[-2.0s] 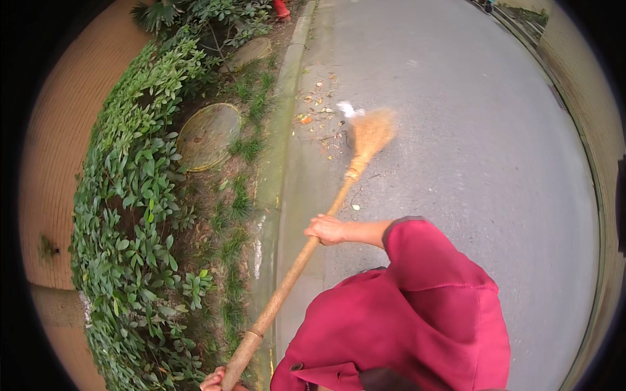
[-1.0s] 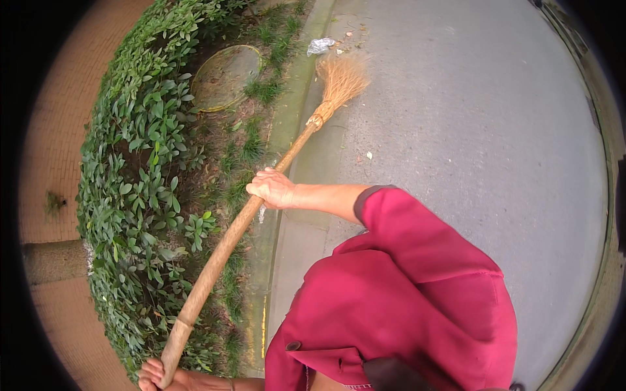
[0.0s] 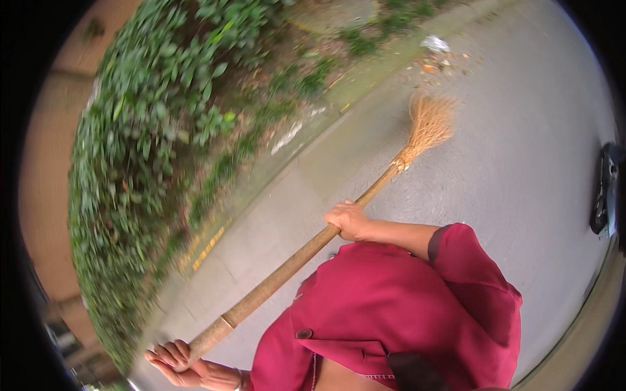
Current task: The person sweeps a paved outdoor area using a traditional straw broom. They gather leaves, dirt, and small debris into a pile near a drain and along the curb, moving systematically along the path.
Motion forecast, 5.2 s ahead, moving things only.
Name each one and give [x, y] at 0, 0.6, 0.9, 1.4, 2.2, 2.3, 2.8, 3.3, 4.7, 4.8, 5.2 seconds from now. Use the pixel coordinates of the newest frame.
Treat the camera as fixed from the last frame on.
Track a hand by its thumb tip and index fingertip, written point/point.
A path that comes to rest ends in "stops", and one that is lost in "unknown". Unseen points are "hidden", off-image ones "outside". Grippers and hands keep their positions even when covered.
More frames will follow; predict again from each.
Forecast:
straw broom with bamboo handle: [358, 205] [350, 296] [364, 339] [437, 388] [533, 258] [521, 262] [541, 154] [568, 167] [568, 92] [569, 93] [597, 146]
crumpled white plastic wrapper: [435, 44] [435, 44] [435, 44] [435, 44] [435, 44] [435, 44] [435, 44] [435, 44] [435, 44] [561, 38] [534, 34]
pile of dry leaves and small debris: [438, 65] [438, 65] [438, 65] [438, 65] [438, 65] [438, 65] [533, 59] [550, 66] [562, 46] [567, 48] [536, 48]
left hand: [152, 363]/[155, 358] outside outside unknown
right hand: [339, 225]/[335, 224] [372, 272]/[371, 268] [382, 340]/[381, 339] outside [519, 265]/[516, 270] [513, 271]/[512, 275] [524, 175]/[525, 175] [563, 193]/[561, 197] [554, 103]/[554, 103] [558, 103]/[557, 103] [603, 166]/[604, 168]

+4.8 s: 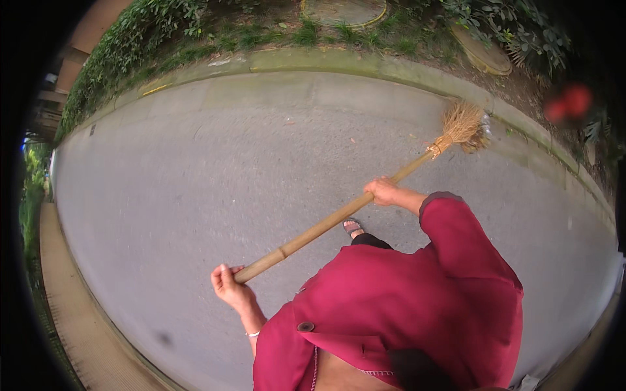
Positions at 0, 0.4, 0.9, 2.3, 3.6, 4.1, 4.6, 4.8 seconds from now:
straw broom with bamboo handle: [378, 191] [309, 281] [376, 283] [497, 285] [566, 241] [556, 281] [570, 268] [566, 264]
crumpled white plastic wrapper: [485, 124] [575, 198] stops
pile of dry leaves and small debris: [473, 141] [491, 161] [491, 161] [491, 161] [578, 202] [586, 223] [595, 226] [598, 226]
left hand: [222, 267]/[224, 267] outside outside outside [554, 337]/[552, 336] outside [547, 353]/[546, 353] [555, 368]/[554, 366]
right hand: [373, 197]/[370, 196] [299, 313]/[295, 314] [358, 279]/[353, 280] [476, 314]/[476, 313] [543, 246]/[542, 246] [541, 298]/[541, 298] [554, 272]/[554, 271] [553, 277]/[553, 278]

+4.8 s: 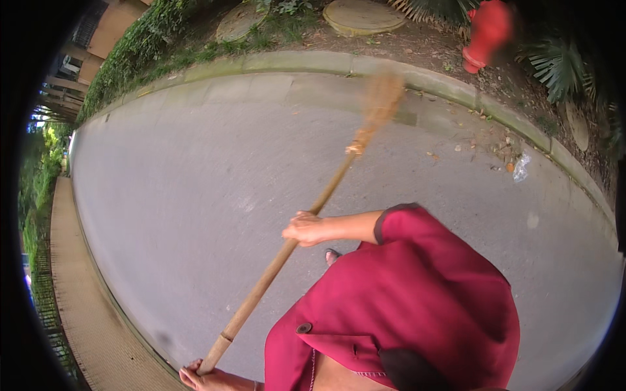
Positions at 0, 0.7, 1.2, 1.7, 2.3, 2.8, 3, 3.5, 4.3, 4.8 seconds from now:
straw broom with bamboo handle: [313, 213] [443, 228] [464, 273] [476, 259] [552, 240] [547, 275] [562, 266] [574, 253] [584, 271] [598, 252]
crumpled white plastic wrapper: [521, 167] [521, 167] [521, 167] [521, 167] [592, 215] [574, 205] stops
pile of dry leaves and small debris: [501, 153] [527, 151] [535, 177] [535, 177] [580, 200] [589, 218] [595, 215] [587, 212] [587, 212] [604, 221]
left hand: [181, 371]/[183, 368] [273, 381]/[278, 379] outside outside [519, 340]/[516, 339] outside [542, 379]/[539, 378] [561, 379]/[557, 380] [561, 372]/[559, 372] [600, 307]/[599, 307]
right hand: [299, 239]/[294, 238] [420, 257]/[418, 251] [434, 282]/[434, 281] [454, 285]/[452, 285] [526, 247]/[526, 243] [526, 293]/[526, 294] [538, 277]/[538, 275] [562, 268]/[562, 269] [570, 282]/[570, 281] [581, 253]/[581, 253]

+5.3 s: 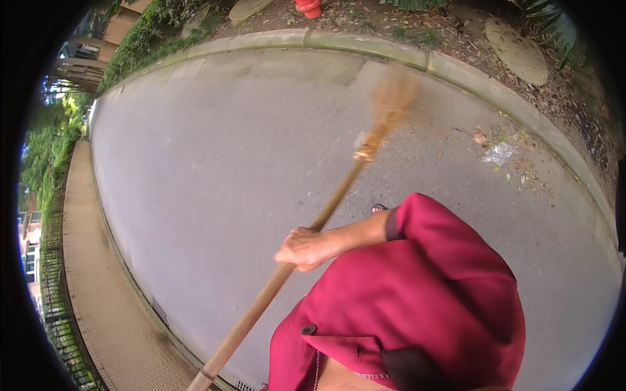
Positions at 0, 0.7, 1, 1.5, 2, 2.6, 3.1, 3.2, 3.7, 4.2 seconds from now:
straw broom with bamboo handle: [316, 228] [439, 275] [438, 259] [539, 242] [520, 300] [537, 307] [577, 287] [581, 284] [581, 301] [578, 312]
crumpled white plastic wrapper: [499, 153] [553, 246] [591, 255] [591, 225] [591, 225] [591, 225] [591, 225] hidden [604, 244] [604, 244]
pile of dry leaves and small debris: [505, 153] [537, 226] [568, 225] [594, 223] [592, 251] [592, 251] [614, 267] hidden [597, 237] [597, 237]
left hand: outside [255, 342]/[256, 339] outside [443, 327]/[441, 324] outside outside [545, 361]/[543, 360] [548, 344]/[547, 343] unknown
right hand: [300, 259]/[296, 256] [419, 268]/[421, 263] [405, 269]/[403, 266] [510, 239]/[509, 237] [488, 317]/[489, 317] [507, 316]/[509, 315] [555, 283]/[555, 282] [563, 280]/[563, 279] [558, 308]/[559, 309] [562, 319]/[562, 319]

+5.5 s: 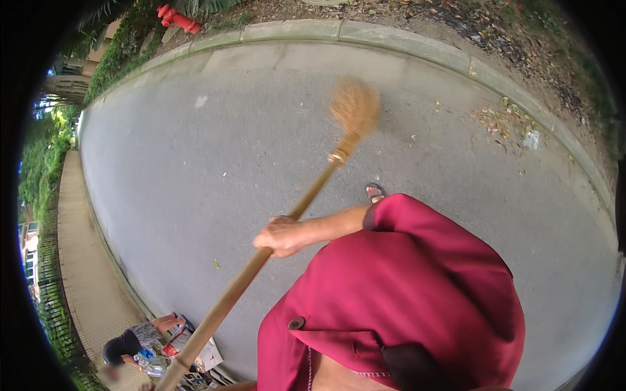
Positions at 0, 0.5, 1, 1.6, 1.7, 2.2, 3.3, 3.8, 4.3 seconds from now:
straw broom with bamboo handle: [293, 217] [399, 215] [496, 189] [502, 238] [506, 260] [532, 265] [577, 273] [580, 278] [594, 259]
crumpled white plastic wrapper: [531, 140] [531, 140] [531, 140] [611, 223] [590, 216] stops
pile of dry leaves and small debris: [503, 124] [503, 124] [560, 147] [567, 180] [567, 180] [567, 180] [567, 180] [611, 259] [601, 227]
left hand: [132, 383]/[132, 379] [209, 334]/[208, 330] [363, 286]/[360, 283] outside outside outside unknown
right hand: [275, 251]/[275, 245] [379, 229]/[377, 226] [464, 197]/[462, 196] [482, 266]/[486, 262] [481, 277]/[482, 275] [503, 272]/[502, 271] [557, 291]/[558, 290] [562, 278]/[562, 277] [573, 264]/[575, 264]

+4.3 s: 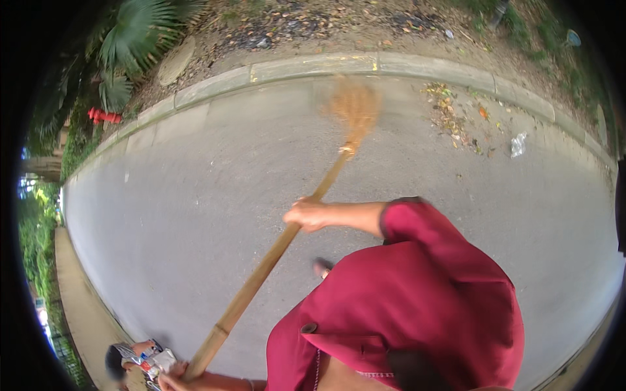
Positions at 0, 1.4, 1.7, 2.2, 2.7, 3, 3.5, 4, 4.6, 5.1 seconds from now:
straw broom with bamboo handle: [313, 202] [465, 261] [495, 223] [544, 210] [516, 305] [542, 289] [555, 263] [577, 211] [585, 264] [592, 250]
crumpled white plastic wrapper: [518, 145] [518, 145] [518, 145] [590, 193] [557, 202] stops
pile of dry leaves and small debris: [453, 117] [453, 117] [453, 117] [580, 174] [573, 190] [573, 190] [573, 190] [602, 192] [607, 207] [607, 207]
left hand: [160, 375]/[161, 371] outside outside [488, 305]/[486, 304] unknown
right hand: [300, 224]/[298, 223] [432, 275]/[431, 275] [459, 242]/[458, 243] [522, 215]/[520, 213] [486, 331]/[485, 334] [512, 294]/[511, 292] [531, 271]/[530, 272] [560, 209]/[560, 208] [569, 279]/[570, 278] [579, 261]/[579, 260]

